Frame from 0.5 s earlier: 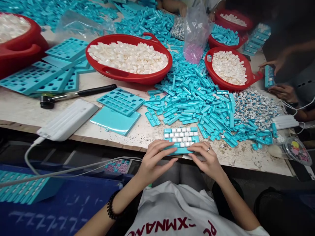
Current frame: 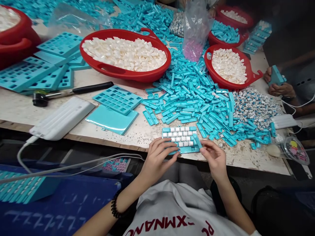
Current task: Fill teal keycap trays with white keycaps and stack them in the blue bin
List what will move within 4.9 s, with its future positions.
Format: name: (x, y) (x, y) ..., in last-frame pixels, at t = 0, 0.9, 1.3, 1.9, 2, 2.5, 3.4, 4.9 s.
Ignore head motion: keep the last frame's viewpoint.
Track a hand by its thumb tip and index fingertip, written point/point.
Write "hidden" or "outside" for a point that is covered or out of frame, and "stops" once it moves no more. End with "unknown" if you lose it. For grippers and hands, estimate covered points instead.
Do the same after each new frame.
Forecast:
long teal spacebar keycap: (197, 141) (194, 142) (196, 142) (184, 147) (178, 149) (178, 150) (179, 151) (185, 149)
left hand: (177, 152)/(179, 150) (177, 153)/(179, 150) (179, 151)/(182, 151) (173, 153)/(177, 148) (169, 154)/(172, 147) (170, 159)/(178, 152) (170, 159)/(179, 151) (187, 141)/(191, 133)
right hand: (200, 148)/(199, 144) (197, 151)/(196, 145) (199, 150)/(198, 145) (191, 152)/(189, 147) (189, 153)/(184, 149) (186, 153)/(179, 150) (186, 157)/(179, 149) (195, 151)/(191, 149)

